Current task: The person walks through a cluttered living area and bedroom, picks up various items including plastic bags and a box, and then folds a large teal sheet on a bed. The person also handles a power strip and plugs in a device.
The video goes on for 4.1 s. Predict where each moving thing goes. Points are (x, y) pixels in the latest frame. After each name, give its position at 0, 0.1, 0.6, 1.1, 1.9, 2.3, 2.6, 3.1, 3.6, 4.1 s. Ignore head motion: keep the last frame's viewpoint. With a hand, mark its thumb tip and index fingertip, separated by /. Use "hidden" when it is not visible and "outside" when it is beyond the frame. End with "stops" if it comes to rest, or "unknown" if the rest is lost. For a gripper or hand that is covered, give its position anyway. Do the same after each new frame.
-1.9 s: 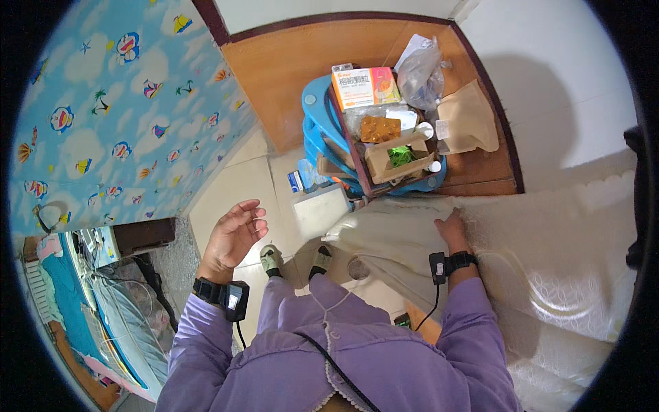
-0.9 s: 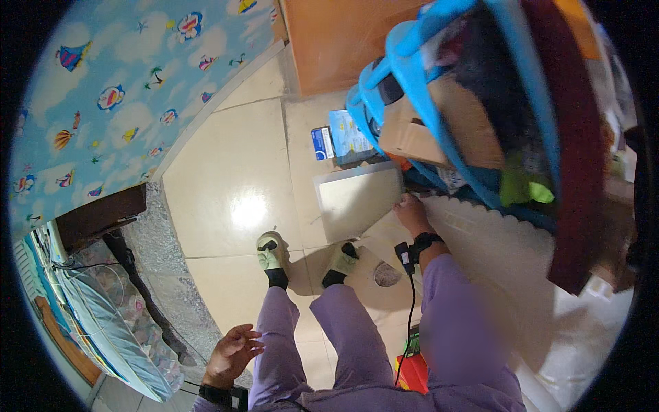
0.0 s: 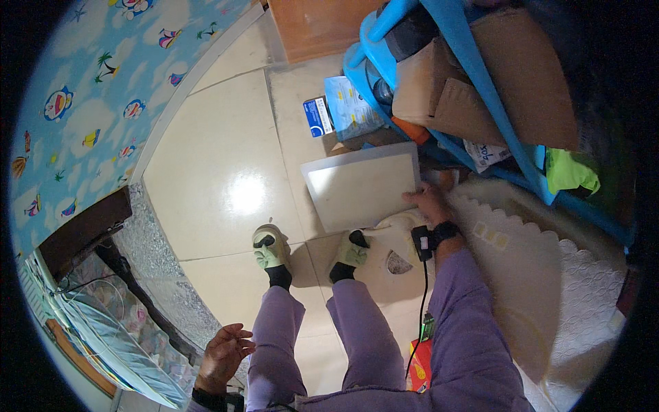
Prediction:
cream scalloped curtain: (525, 283) (525, 283) (525, 283) (525, 283) (533, 289) (487, 268) (480, 267) hidden hidden hidden
translucent plastic document folder: (362, 187) (356, 194) (301, 297) (294, 330) (265, 322) (267, 321) (261, 315) (258, 312) (269, 362) outside
left hand: (232, 341)/(239, 327) (234, 340)/(241, 325) (247, 338)/(234, 306) (239, 337)/(220, 306) (244, 349)/(235, 329) (249, 341)/(240, 325) (239, 337)/(231, 319) (237, 342)/(227, 319) (232, 387)/(231, 353) unknown
right hand: (401, 197)/(410, 191) (396, 211)/(400, 204) (348, 301)/(346, 295) (366, 345)/(363, 336) (385, 273)/(398, 261) (337, 241)/(339, 228) (340, 238)/(339, 233) (379, 208)/(375, 201) (356, 393)/(328, 377) outside

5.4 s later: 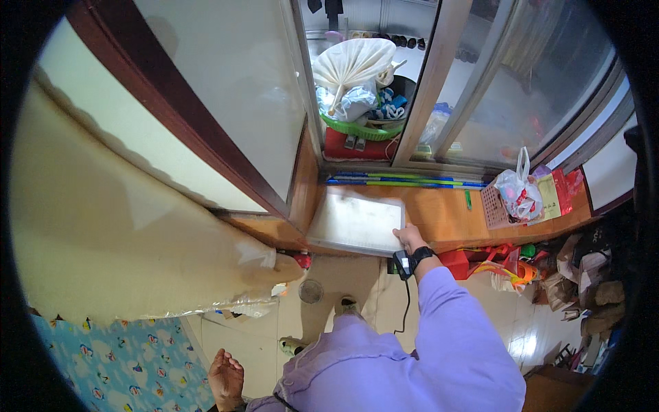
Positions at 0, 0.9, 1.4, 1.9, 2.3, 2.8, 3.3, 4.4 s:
translucent plastic document folder: (357, 221) (366, 206) hidden hidden hidden hidden hidden hidden
left hand: (218, 356)/(220, 351) (217, 358)/(217, 351) outside outside outside unknown
right hand: (391, 228)/(394, 226) (370, 222)/(365, 207) (295, 252)/(299, 246) (221, 336)/(224, 330) (187, 376)/(186, 373) outside outside outside

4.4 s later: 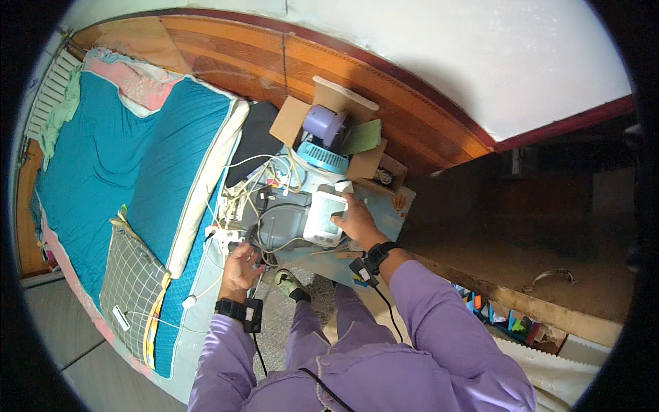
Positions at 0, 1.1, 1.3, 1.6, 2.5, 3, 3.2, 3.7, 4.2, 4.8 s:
white blood pressure monitor: (325, 218) (314, 226) (321, 233) (339, 226) stops
black power adapter with cable: (264, 196) (264, 196) (264, 196) (264, 196) (271, 205) (287, 201) (322, 187) (315, 287) (297, 325) (237, 316)
left hand: (246, 245)/(247, 241) (259, 244)/(246, 240) (267, 245)/(250, 237) (267, 246)/(253, 236) (272, 254)/(263, 236) (268, 258)/(258, 246) (270, 261)/(257, 246) (267, 251)/(261, 252) (233, 278)/(242, 276) (261, 314)/(274, 318)
right hand: (333, 219)/(344, 195) (318, 245)/(310, 207) (318, 235)/(317, 208) (306, 211)/(312, 202) (293, 210)/(286, 204) (294, 208)/(291, 198) (310, 196)/(308, 182) (320, 295)/(315, 287) (321, 341)/(308, 335) (284, 318)/(270, 302)

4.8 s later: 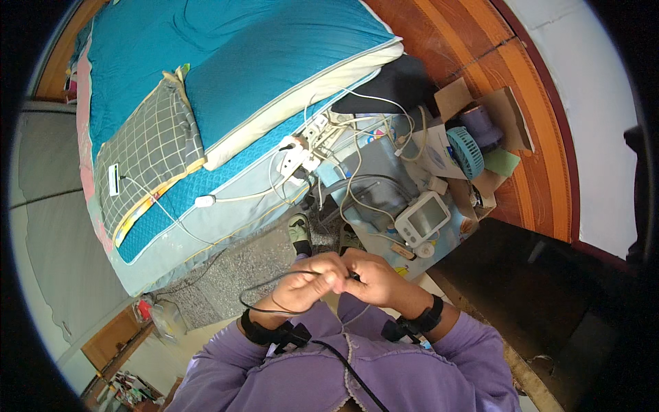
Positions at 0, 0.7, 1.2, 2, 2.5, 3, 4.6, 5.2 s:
black power adapter with cable: (335, 275) (479, 390) (316, 298) (450, 296) (549, 255) (520, 207) (500, 194) (500, 194)
left hand: (330, 274)/(338, 283) (314, 254)/(314, 249) (240, 248)/(259, 250) (304, 275)/(321, 256) (368, 239)/(374, 229) (359, 239)/(363, 230) (354, 196)/(340, 178) (361, 194)/(336, 175)
right hand: (340, 285)/(332, 259) (580, 362)/(551, 382) (334, 265)/(330, 236) (424, 229)/(413, 236) (529, 228)/(517, 235) (501, 193)/(496, 195) (434, 236)/(450, 223) (400, 244)/(416, 213)

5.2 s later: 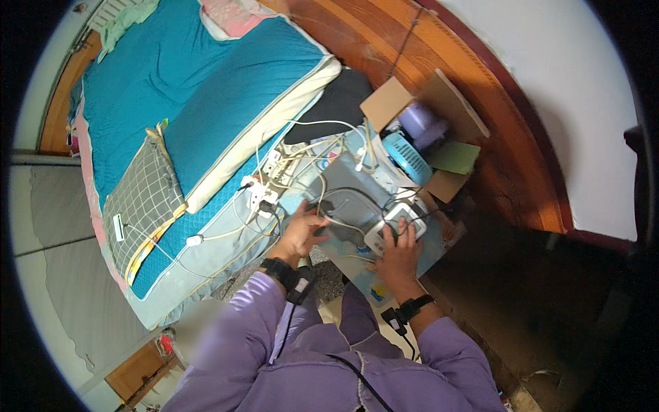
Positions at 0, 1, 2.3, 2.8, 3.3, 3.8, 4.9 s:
white blood pressure monitor: (395, 227) (335, 214) stops
white power cord with plug: (216, 236) (215, 235) (234, 218) (235, 218) (223, 218) (262, 191) (216, 215)
left hand: (324, 218)/(305, 202) (218, 233)/(225, 231) (218, 221)/(221, 225) (232, 214)/(237, 215) (234, 220)/(241, 223) (217, 213)/(229, 217) (199, 231)/(203, 231)
right hand: (377, 261)/(389, 228) (274, 222)/(281, 213) (281, 190)/(282, 187) (267, 190)/(271, 187) (235, 223)/(236, 206) (285, 159)/(303, 155) (234, 195)/(235, 193)

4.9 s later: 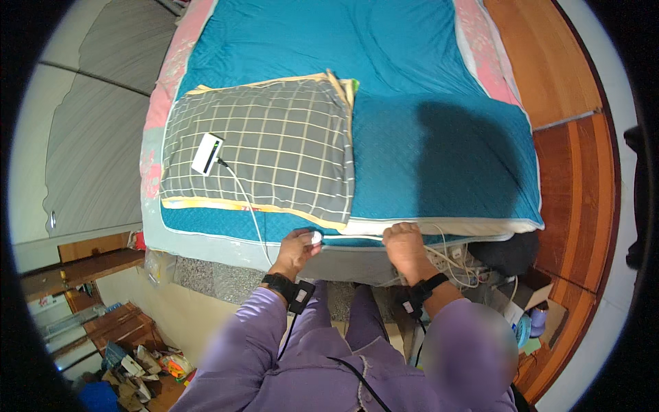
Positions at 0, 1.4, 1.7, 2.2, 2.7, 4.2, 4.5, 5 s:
left hand: (311, 232)/(308, 228) (281, 219)/(276, 212) (277, 216)/(275, 207) (230, 278)/(234, 272) (199, 309)/(202, 305) (162, 362)/(161, 361) (151, 358)/(150, 357) (106, 298)/(106, 295)
right hand: (390, 243)/(391, 241) (470, 265)/(476, 258) (452, 237)/(461, 218) (435, 265)/(441, 249) (355, 316)/(363, 301) (184, 310)/(186, 301) (153, 286)/(157, 277) (129, 235)/(135, 235)

